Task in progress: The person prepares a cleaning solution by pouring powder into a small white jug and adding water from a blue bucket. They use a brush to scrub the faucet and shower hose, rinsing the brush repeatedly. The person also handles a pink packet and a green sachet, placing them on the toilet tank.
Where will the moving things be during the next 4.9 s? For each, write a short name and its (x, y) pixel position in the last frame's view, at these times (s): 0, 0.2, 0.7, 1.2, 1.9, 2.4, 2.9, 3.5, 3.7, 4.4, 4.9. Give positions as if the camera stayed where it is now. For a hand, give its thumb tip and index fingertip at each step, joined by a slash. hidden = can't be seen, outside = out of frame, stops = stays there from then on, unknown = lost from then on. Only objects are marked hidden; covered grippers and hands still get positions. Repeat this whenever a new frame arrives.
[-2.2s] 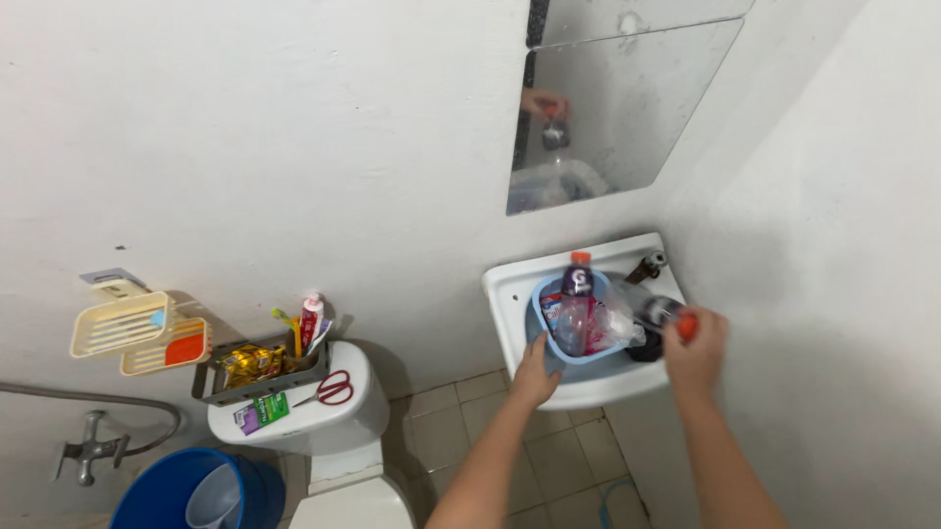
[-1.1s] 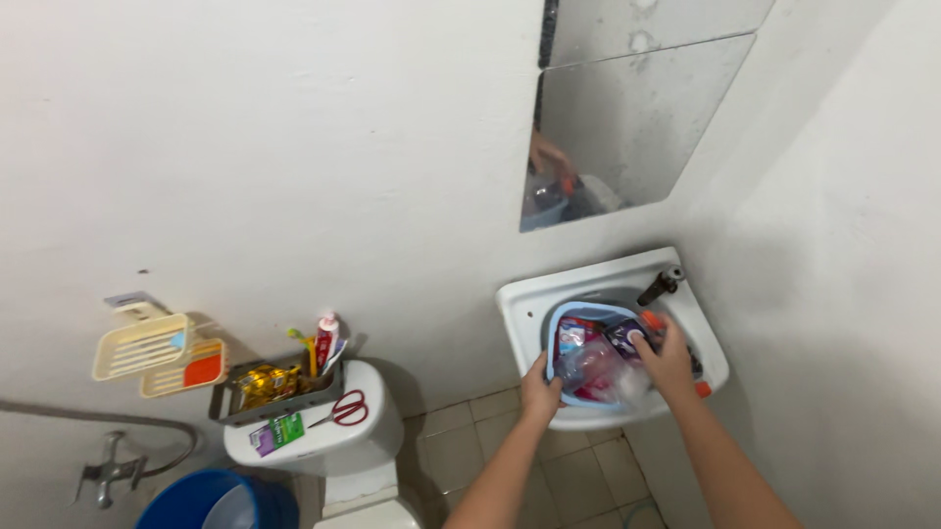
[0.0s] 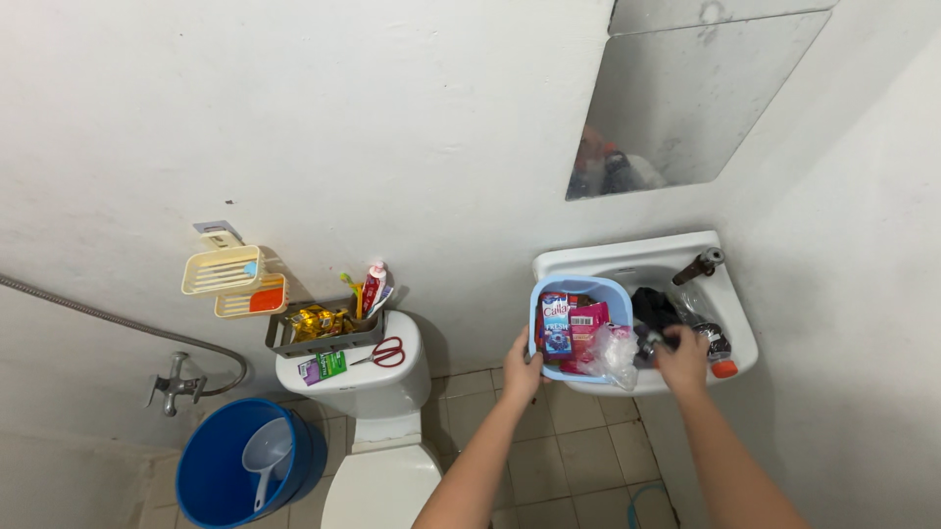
pink packet with barcode: (587, 326) (587, 326) (572, 316) (574, 347) (577, 328) (577, 334) (581, 288) (605, 268) (613, 289) (561, 331) (563, 334)
pink pouch with yellow top strip: hidden hidden hidden hidden hidden hidden (574, 332) (574, 332) (574, 332) (553, 353) (553, 355)
left hand: (538, 356)/(531, 324) (540, 358)/(531, 328) (535, 363)/(528, 332) (539, 362)/(531, 334) (537, 363)/(528, 334) (537, 364)/(527, 335) (537, 363)/(526, 334) (538, 360)/(526, 330) (538, 362)/(525, 332) (541, 366)/(532, 337) (538, 372)/(530, 343)
right hand: (656, 343)/(668, 327) (616, 316)/(616, 306) (559, 320)/(563, 303) (563, 320)/(568, 305) (577, 325)/(569, 314) (589, 331)/(585, 327) (600, 273)/(600, 266) (618, 291)/(617, 273) (594, 303)/(592, 290) (586, 350)/(583, 329) (587, 352)/(582, 342)

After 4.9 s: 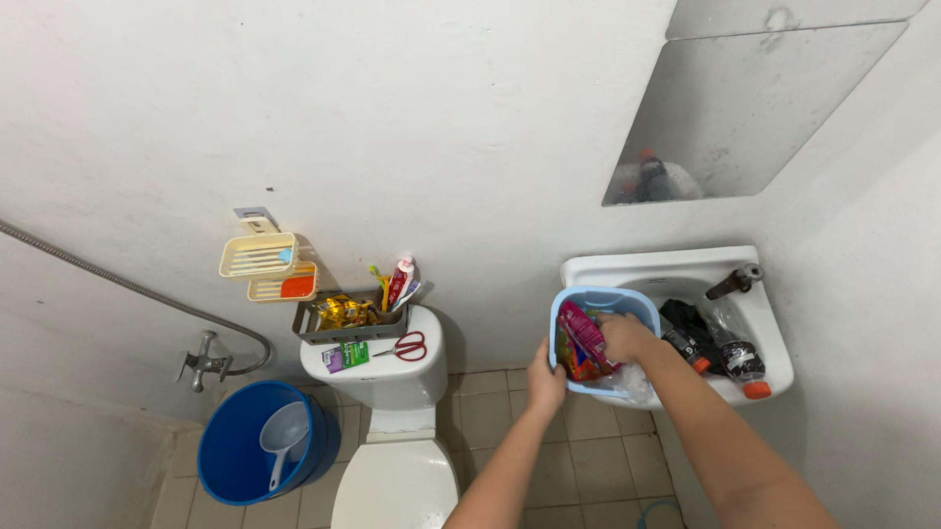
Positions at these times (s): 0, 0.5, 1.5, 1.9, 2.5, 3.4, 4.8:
light blue plastic basket: (604, 341) (599, 334) (603, 317) (654, 330) (664, 340) (634, 378) hidden
pink packet with barcode: (584, 332) (606, 286) (645, 304) (721, 283) (702, 291) (413, 379) (111, 440)
pink pouch with yellow top strip: (575, 353) (592, 303) (610, 295) (652, 329) (652, 329) (652, 329) hidden
left hand: (557, 369)/(549, 340) (559, 364)/(549, 333) (570, 349)/(554, 326) (607, 355)/(595, 326) (610, 351)/(595, 325) (415, 414)/(418, 408) (105, 451)/(101, 444)
right hand: (608, 352)/(603, 341) (618, 297)/(620, 286) (629, 315)/(632, 311) (697, 290)/(698, 284) (684, 309)/(685, 299) (430, 403)/(427, 400) (113, 450)/(114, 444)

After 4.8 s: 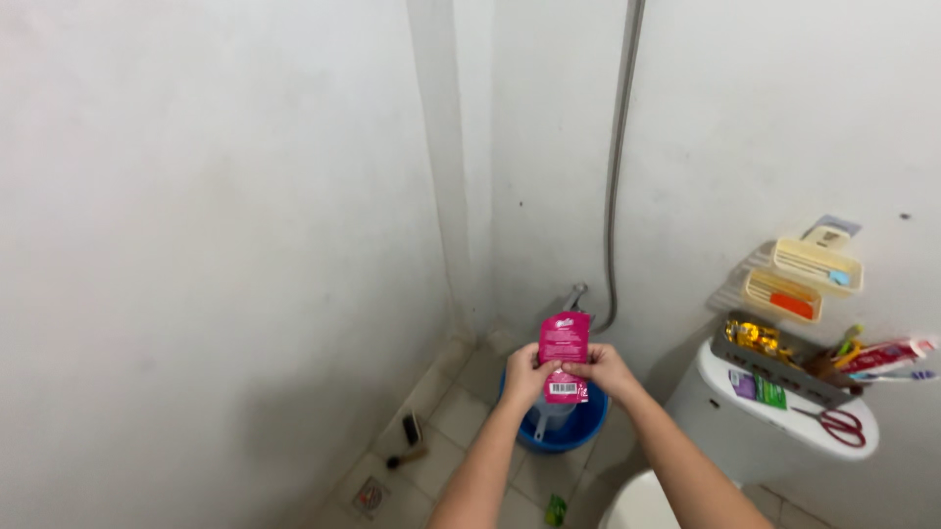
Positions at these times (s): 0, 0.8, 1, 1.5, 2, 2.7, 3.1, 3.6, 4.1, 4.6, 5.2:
pink packet with barcode: (565, 356) (492, 343) (467, 366) (483, 393) (507, 396) (509, 393) (507, 393) (508, 372) stops
white plastic dipper jug: (553, 410) (553, 410) (553, 410) (553, 410) (549, 407) (548, 399) (545, 409) (521, 403) (521, 403) (521, 403) (537, 399)
chrome faucet lever: (575, 294) (575, 294) (575, 294) (575, 294) (575, 294) (575, 294) (575, 294) (564, 296) (561, 293) stops
left hand: (558, 362)/(553, 353) (492, 339)/(489, 331) (466, 363)/(460, 359) (483, 392)/(483, 385) (508, 393)/(508, 388) (509, 391)/(508, 386) (507, 390)/(507, 385) (510, 369)/(508, 364) stops
right hand: (565, 366)/(562, 359) (520, 363)/(527, 348) (525, 395)/(534, 386) (539, 424)/(551, 417) (537, 421)/(543, 429) (553, 427)/(554, 428) (540, 427)/(552, 424) (568, 318)/(563, 296) (567, 309)/(560, 292) (577, 313)/(571, 293) (525, 409)/(530, 404)

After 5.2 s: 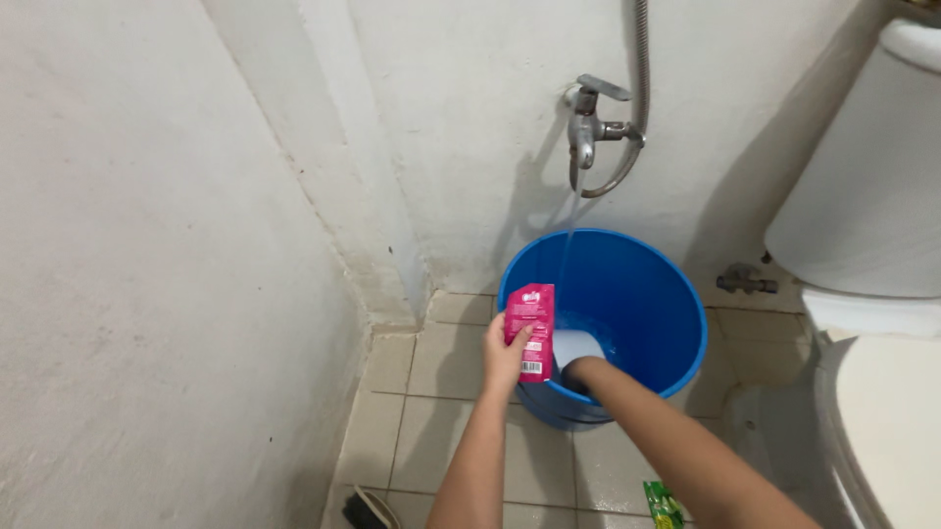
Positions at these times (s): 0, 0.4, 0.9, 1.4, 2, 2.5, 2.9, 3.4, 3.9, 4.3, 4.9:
pink packet with barcode: (529, 332) (529, 330) (487, 312) (396, 356) (433, 448) (468, 434) (475, 429) (481, 416) (486, 434) (484, 445) (488, 446)
white plastic dipper jug: (576, 353) (573, 330) (582, 287) (491, 285) (461, 390) stops
left hand: (531, 324)/(524, 311) (529, 324)/(523, 312) (485, 306)/(480, 296) (401, 346)/(387, 332) (443, 447)/(428, 425) (476, 434)/(467, 414) (485, 444)/(478, 421) (487, 428)/(485, 422) (486, 424)/(484, 420) (484, 421)/(485, 420) (489, 419)/(492, 427)
right hand: (562, 378)/(563, 367) (571, 356)/(578, 362) (627, 335)/(627, 330) (555, 349)/(551, 335) (481, 452)/(487, 440) (490, 432)/(495, 413) (484, 424)/(484, 424) (490, 439)/(488, 425) (493, 421)/(491, 404) (494, 428)/(496, 411) (496, 423)/(503, 419)

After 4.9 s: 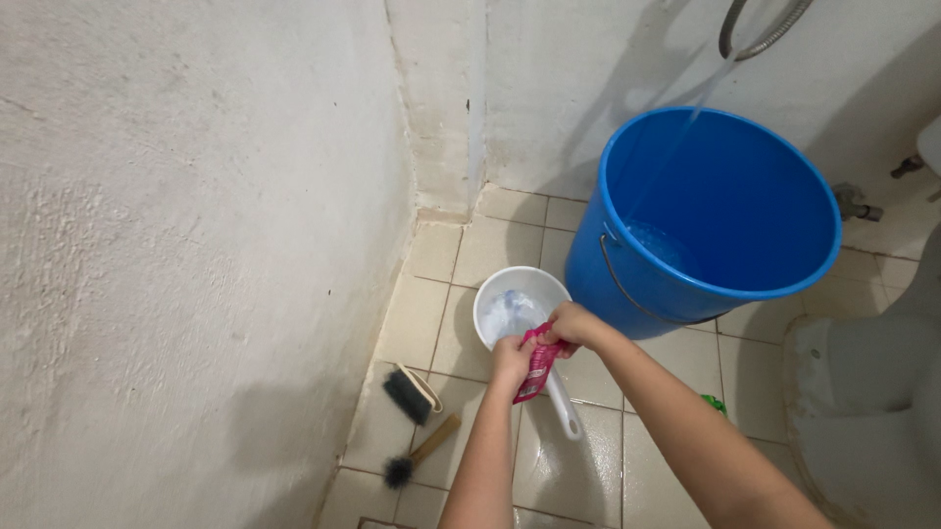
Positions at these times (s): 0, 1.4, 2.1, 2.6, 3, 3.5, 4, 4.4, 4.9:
pink packet with barcode: (537, 363) (599, 302) outside outside outside outside outside hidden hidden
green sachet: (713, 404) (713, 404) (713, 404) (713, 404) (713, 404) (713, 404) (701, 398) (685, 407) (569, 338)
left hand: (533, 337)/(533, 345) (586, 274)/(578, 257) (856, 280)/(883, 223) (807, 274)/(828, 223) (663, 265)/(672, 217) (614, 321)/(613, 270) (575, 345)/(581, 297) (552, 350)/(562, 308) (477, 338)/(480, 302)
right hand: (542, 341)/(547, 338) (606, 275)/(610, 257) outside outside (721, 248)/(738, 203) (777, 331)/(806, 315) (694, 406)/(708, 384) (674, 405)/(705, 399) (570, 336)/(574, 325)

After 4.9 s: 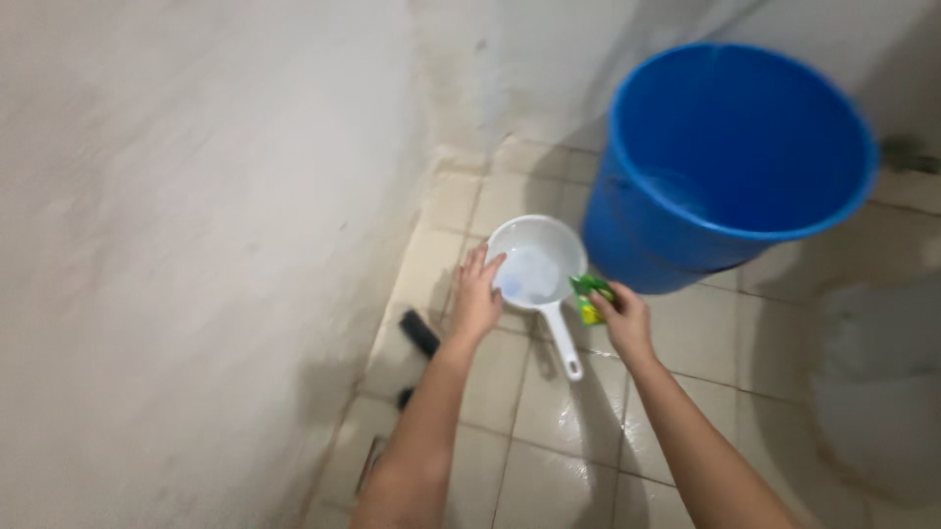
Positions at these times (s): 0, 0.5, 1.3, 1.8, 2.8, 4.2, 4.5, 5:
green sachet: (591, 297) (461, 345) (385, 332) (390, 332) (500, 273) hidden outside hidden
left hand: (497, 292)/(502, 256) (406, 331)/(416, 295) (390, 327)/(381, 322) (398, 328)/(389, 320) (504, 267)/(495, 251) (764, 255)/(783, 207) (690, 228)/(696, 173) (488, 266)/(488, 226)
right hand: (593, 297)/(599, 287) (464, 335)/(465, 328) (431, 443)/(408, 431) (439, 418)/(435, 416) (514, 264)/(514, 253) outside (816, 167)/(826, 137) (531, 242)/(519, 214)

